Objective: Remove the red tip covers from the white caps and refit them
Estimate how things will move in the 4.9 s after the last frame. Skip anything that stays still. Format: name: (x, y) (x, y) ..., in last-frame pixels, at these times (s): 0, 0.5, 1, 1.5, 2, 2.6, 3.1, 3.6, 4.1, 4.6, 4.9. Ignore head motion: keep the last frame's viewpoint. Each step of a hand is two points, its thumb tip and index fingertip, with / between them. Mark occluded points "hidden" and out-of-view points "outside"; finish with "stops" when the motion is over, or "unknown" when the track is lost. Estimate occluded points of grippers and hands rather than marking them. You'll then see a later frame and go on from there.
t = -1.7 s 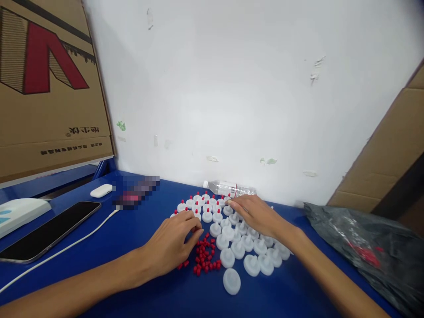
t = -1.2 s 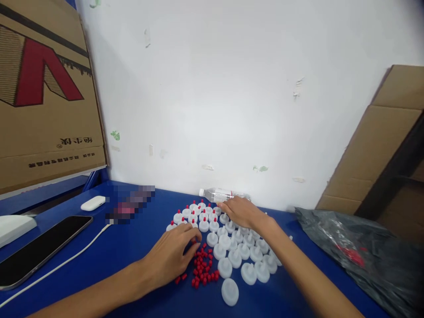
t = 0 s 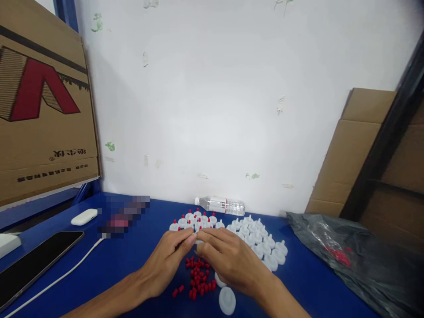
white nozzle cap: (199, 240) (250, 208) hidden hidden hidden hidden hidden hidden hidden hidden hidden
white nozzle cap: (174, 227) (174, 227) (174, 227) (175, 228) (175, 230) (177, 229) (208, 250) (220, 235) hidden hidden hidden
left hand: (198, 236)/(186, 256) (191, 232)/(179, 251) (193, 251)/(196, 256) (187, 234)/(194, 238) (178, 222)/(178, 225) (182, 225)/(182, 228) (199, 251)/(203, 252) (189, 241)/(187, 258) (199, 256)/(205, 247) (184, 229)/(177, 246) (179, 231)/(176, 240)
right hand: (205, 249)/(197, 255) (249, 208)/(243, 205) (232, 227)/(226, 229) (226, 234)/(222, 236) (225, 235)/(223, 241) (226, 229)/(219, 229) (202, 256)/(200, 248) (220, 235)/(219, 241) (214, 242)/(207, 239) (209, 247)/(201, 235) (211, 248)/(199, 246)

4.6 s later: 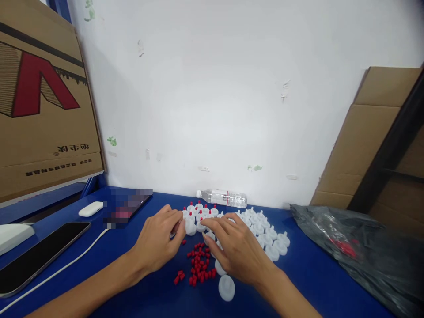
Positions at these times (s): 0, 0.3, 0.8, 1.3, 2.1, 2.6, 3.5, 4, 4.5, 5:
white nozzle cap: hidden hidden hidden (168, 218) (201, 240) (221, 225) hidden hidden hidden hidden
white nozzle cap: hidden hidden hidden hidden (175, 219) (175, 219) (175, 218) (184, 225) (190, 230) (201, 238)
left hand: (183, 219)/(177, 235) (180, 221)/(176, 230) (174, 217)/(171, 218) (169, 210)/(165, 215) (194, 234)/(190, 249) (195, 245)/(190, 254) (176, 221)/(175, 228) (189, 225)/(193, 216) (189, 226)/(193, 228) (192, 234)/(196, 233)
right hand: (207, 237)/(199, 225) (210, 238)/(198, 235) (213, 238)/(202, 239) (212, 239)/(201, 240) (196, 245)/(197, 238) (219, 222)/(216, 220) (213, 236)/(202, 239) (212, 237)/(201, 240) (210, 235)/(203, 237) (199, 241)/(195, 228)

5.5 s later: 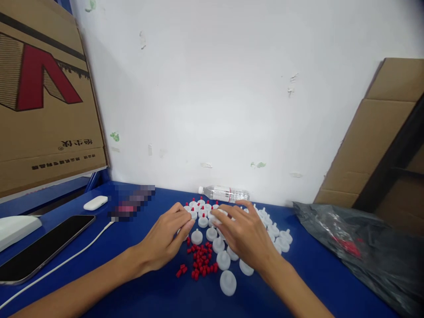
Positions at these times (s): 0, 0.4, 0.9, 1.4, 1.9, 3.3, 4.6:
white nozzle cap: (215, 218) (213, 224) (212, 227) (212, 226) (206, 236) hidden hidden
left hand: (193, 223)/(186, 237) (195, 240)/(197, 245) (196, 226)/(200, 228) (196, 225)/(202, 217) (196, 237)/(208, 226) (178, 207)/(180, 210) (187, 219)/(176, 240)
right hand: (218, 220)/(211, 214) (214, 225)/(208, 219) (211, 229)/(206, 219) (212, 231)/(208, 220) (202, 240)/(206, 235) (211, 227)/(204, 215) (226, 213)/(223, 206)

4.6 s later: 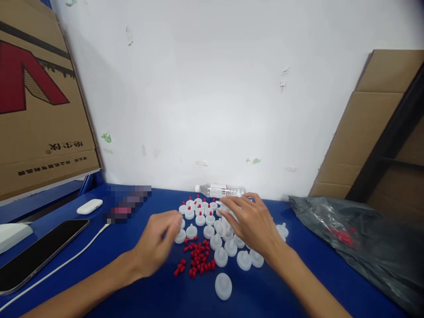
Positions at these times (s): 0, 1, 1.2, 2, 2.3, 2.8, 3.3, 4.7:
white plastic cap: (223, 285) (220, 295) hidden hidden hidden hidden (223, 271) (223, 271)
white nozzle cap: hidden hidden hidden hidden hidden (198, 231) (199, 231) (210, 221)
left hand: (182, 218)/(171, 239) (170, 203)/(174, 208) (169, 211)/(172, 216) (183, 210)/(189, 207) (182, 209)/(189, 205) (193, 227)/(196, 219) (193, 231)/(189, 243) (170, 202)/(179, 203)
right hand: (222, 211)/(219, 204) (194, 249)/(183, 234) (172, 288)/(156, 276) (193, 257)/(185, 250) (194, 253)/(185, 247) (188, 245)/(192, 217) (198, 234)/(195, 231) (209, 223)/(206, 219)

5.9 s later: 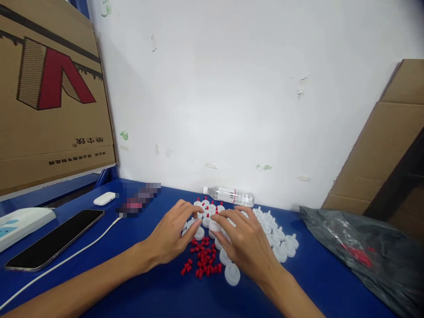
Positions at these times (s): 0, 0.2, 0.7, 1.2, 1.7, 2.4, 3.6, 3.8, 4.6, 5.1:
white nozzle cap: (215, 224) (204, 234) (200, 236) (226, 219) hidden hidden hidden hidden hidden hidden
left hand: (198, 220)/(204, 214) (200, 226)/(206, 222) (199, 223)/(196, 231) (194, 213)/(185, 229) (201, 226)/(209, 220) (202, 227)/(209, 229) stops
right hand: (216, 226)/(211, 219) (213, 234)/(199, 231) (213, 229)/(206, 238) (235, 217)/(225, 224) (222, 230)/(212, 234) (225, 225)/(214, 230) (212, 239)/(208, 241) (215, 239)/(209, 240) (217, 244)/(212, 239) (218, 240)/(210, 239)

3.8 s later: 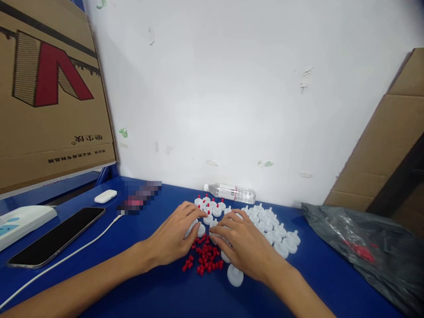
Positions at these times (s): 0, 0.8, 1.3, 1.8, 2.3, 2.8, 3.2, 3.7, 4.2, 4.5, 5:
red tip cover: hidden hidden hidden hidden hidden hidden hidden hidden (211, 213) (214, 204) (218, 215)
left hand: (199, 223)/(210, 220) (200, 224)/(210, 221) (199, 225)/(210, 223) (200, 225)/(210, 224) (199, 225)/(211, 221) (201, 232)/(217, 219) (201, 232)/(217, 219) (202, 234)/(216, 219) (204, 237)/(216, 221) (205, 239)/(216, 210) (208, 262)/(222, 220)
right hand: (216, 236)/(210, 237) (218, 240)/(213, 236) (220, 237)/(211, 236) (218, 244)/(215, 238) (217, 244)/(211, 236) (217, 245)/(212, 237) (217, 241)/(214, 236) (220, 224)/(220, 227) (221, 222)/(221, 228) (215, 230)/(219, 205) (215, 229)/(218, 223)

